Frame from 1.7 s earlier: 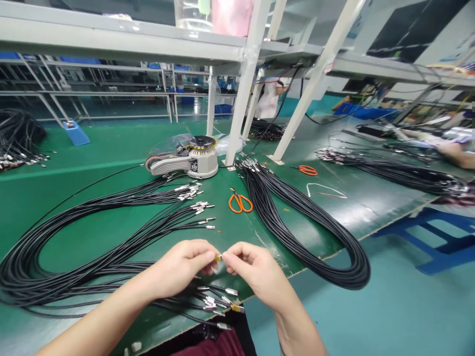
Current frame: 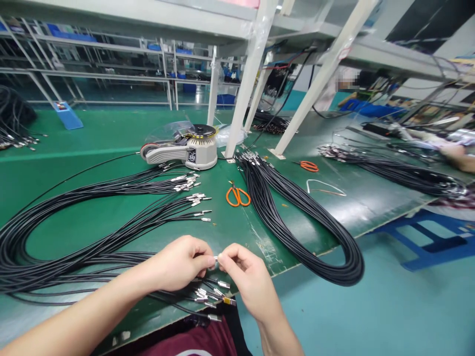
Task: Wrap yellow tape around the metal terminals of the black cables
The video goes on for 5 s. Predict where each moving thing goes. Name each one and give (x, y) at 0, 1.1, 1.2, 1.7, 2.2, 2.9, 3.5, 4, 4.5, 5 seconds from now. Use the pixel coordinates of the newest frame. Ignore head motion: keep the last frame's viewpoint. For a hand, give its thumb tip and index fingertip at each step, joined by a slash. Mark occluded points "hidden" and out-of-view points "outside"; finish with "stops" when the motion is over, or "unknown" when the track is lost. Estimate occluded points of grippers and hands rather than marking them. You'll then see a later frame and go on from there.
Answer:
black cable with metal terminal: hidden (208, 212) (204, 211) (202, 206) (196, 199) (203, 217) (202, 216) (202, 214) (199, 217) (200, 218)
piece of yellow tape: hidden hidden hidden (201, 141) (215, 180) (204, 221) (201, 219) (200, 220) stops
left hand: (216, 258)/(210, 274) (202, 214)/(208, 220) (198, 214)/(203, 218) (193, 209)/(200, 210) (190, 206)/(195, 203) (196, 222)/(200, 217) (190, 225)/(203, 223) (191, 224)/(203, 215) (191, 222)/(199, 223) (192, 223)/(199, 227)
right hand: (220, 253)/(223, 267) (211, 211)/(213, 219) (208, 199)/(212, 206) (202, 136)/(202, 139) (213, 172)/(212, 179) (203, 221)/(201, 226) (201, 219)/(200, 225) (200, 218)/(197, 225) (205, 224)/(199, 220) (200, 223)/(198, 229)

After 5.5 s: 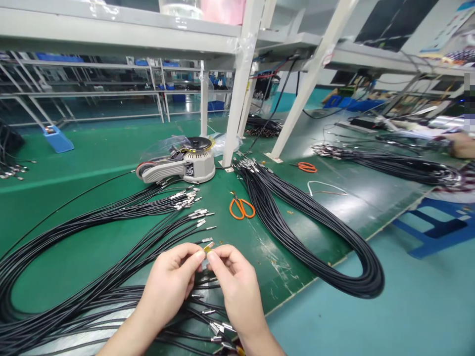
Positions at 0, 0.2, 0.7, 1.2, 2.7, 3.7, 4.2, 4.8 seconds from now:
left hand: (207, 251)/(203, 267) (206, 250)/(203, 266) (209, 249)/(207, 262) (206, 257)/(216, 251) (202, 263)/(218, 255) (201, 252)/(205, 252) (209, 252)/(205, 262) (211, 252)/(205, 265)
right hand: (209, 252)/(208, 260) (209, 251)/(208, 260) (211, 252)/(211, 262) (219, 253)/(217, 249) (214, 258)/(213, 267) (217, 255)/(214, 249) (212, 255)/(210, 259) (212, 254)/(210, 260)

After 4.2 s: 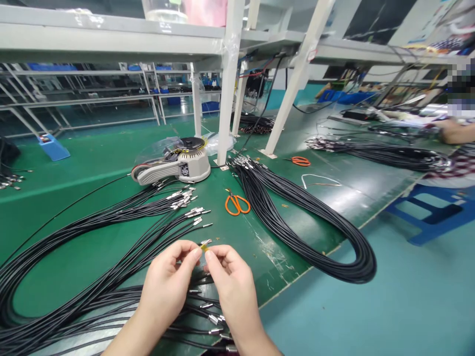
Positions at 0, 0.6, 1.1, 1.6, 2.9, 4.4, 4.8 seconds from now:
black cable with metal terminal: (205, 243) (204, 244) (203, 256) (217, 269) (219, 261) (223, 268) (225, 270)
piece of yellow tape: (204, 248) (203, 247) (201, 260) (213, 270) hidden (223, 268) hidden
left hand: (203, 247)/(200, 257) (204, 246)/(200, 260) (201, 262)/(197, 271) (209, 270)/(206, 281) (208, 266)/(224, 261) (217, 267)/(217, 276) (223, 271)/(222, 278)
right hand: (206, 249)/(205, 253) (206, 248)/(204, 254) (202, 259)/(205, 264) (223, 267)/(219, 245) (221, 260)/(222, 265) (229, 265)/(232, 274) (228, 266)/(229, 276)

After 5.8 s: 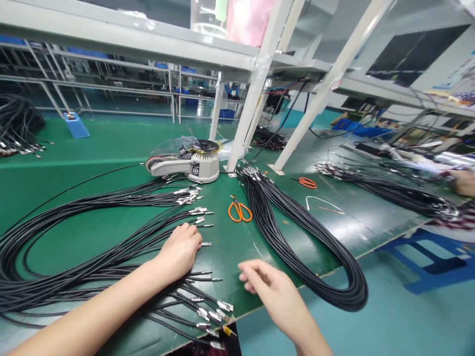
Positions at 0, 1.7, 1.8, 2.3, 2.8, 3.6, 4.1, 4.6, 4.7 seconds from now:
black cable with metal terminal: (206, 243) (191, 224) (190, 223) (199, 232) (197, 232) stops
piece of yellow tape: hidden (200, 153) (201, 153) (199, 238) (198, 237) stops
left hand: (199, 240)/(201, 245) (185, 231)/(193, 226) (184, 232)/(192, 226) (190, 241)/(197, 236) (186, 243)/(200, 242) (186, 242)/(201, 237) (185, 238)/(196, 229) (189, 238)/(194, 233) (189, 238)/(193, 235)
right hand: (239, 266)/(236, 274) (203, 147)/(203, 149) (205, 149)/(203, 152) (199, 239)/(197, 245) (196, 238)/(197, 248) (195, 236)/(197, 246) (195, 233)/(194, 241) (198, 235)/(201, 235) (195, 234)/(198, 239)

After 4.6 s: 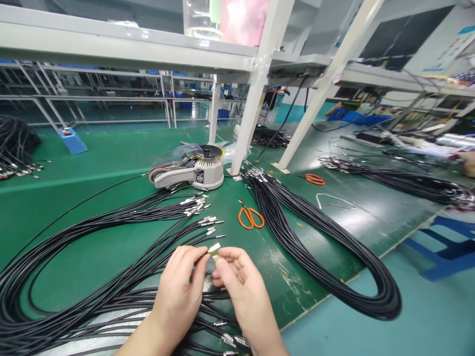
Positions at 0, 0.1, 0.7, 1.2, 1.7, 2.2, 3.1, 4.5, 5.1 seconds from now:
black cable with metal terminal: (214, 248) (214, 249) (213, 253) (213, 253) (214, 257) (214, 296) (234, 295) (238, 299) hidden
piece of yellow tape: (215, 256) (214, 254) (210, 256) (210, 256) (211, 260) (212, 301) (233, 296) hidden hidden
left hand: (205, 259)/(210, 253) (205, 259)/(209, 255) (209, 255)/(207, 267) (211, 255)/(206, 269) (214, 260)/(207, 276) (211, 301)/(207, 316) (226, 285)/(230, 298) (237, 300)/(235, 321) (220, 238)/(224, 243)
right hand: (216, 257)/(217, 254) (212, 256)/(214, 260) (214, 259)/(212, 267) (215, 259)/(212, 267) (216, 260)/(215, 270) (212, 299)/(211, 295) (240, 287)/(245, 300) (244, 295)/(249, 312) (241, 242)/(237, 237)

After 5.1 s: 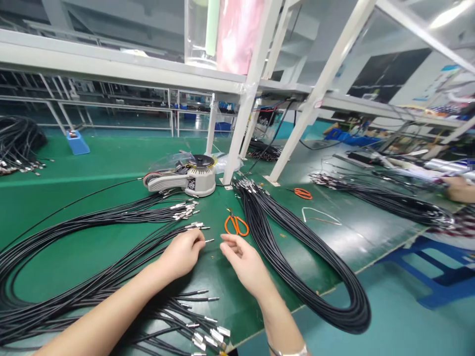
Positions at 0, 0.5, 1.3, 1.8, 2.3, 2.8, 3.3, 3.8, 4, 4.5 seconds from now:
black cable with metal terminal: (208, 241) (206, 242) (185, 229) (199, 253) (210, 269) (208, 266) (209, 265) (204, 262) stops
piece of yellow tape: hidden hidden (193, 167) (214, 272) (208, 274) (206, 269) (205, 270) (204, 271) (205, 266) (204, 265)
left hand: (203, 241)/(207, 246) (198, 250)/(205, 252) (177, 239)/(183, 233) (197, 257)/(202, 257) (197, 273)/(207, 275) (193, 274)/(210, 274) (193, 274)/(211, 267) (193, 265)/(200, 264) stops
right hand: (221, 245)/(219, 241) (209, 223)/(212, 234) (193, 161)/(192, 163) (215, 269)/(214, 282) (207, 273)/(206, 286) (205, 268)/(206, 282) (204, 265)/(203, 281) (209, 267)/(200, 270) (217, 271)/(206, 264) (203, 268)/(206, 267)

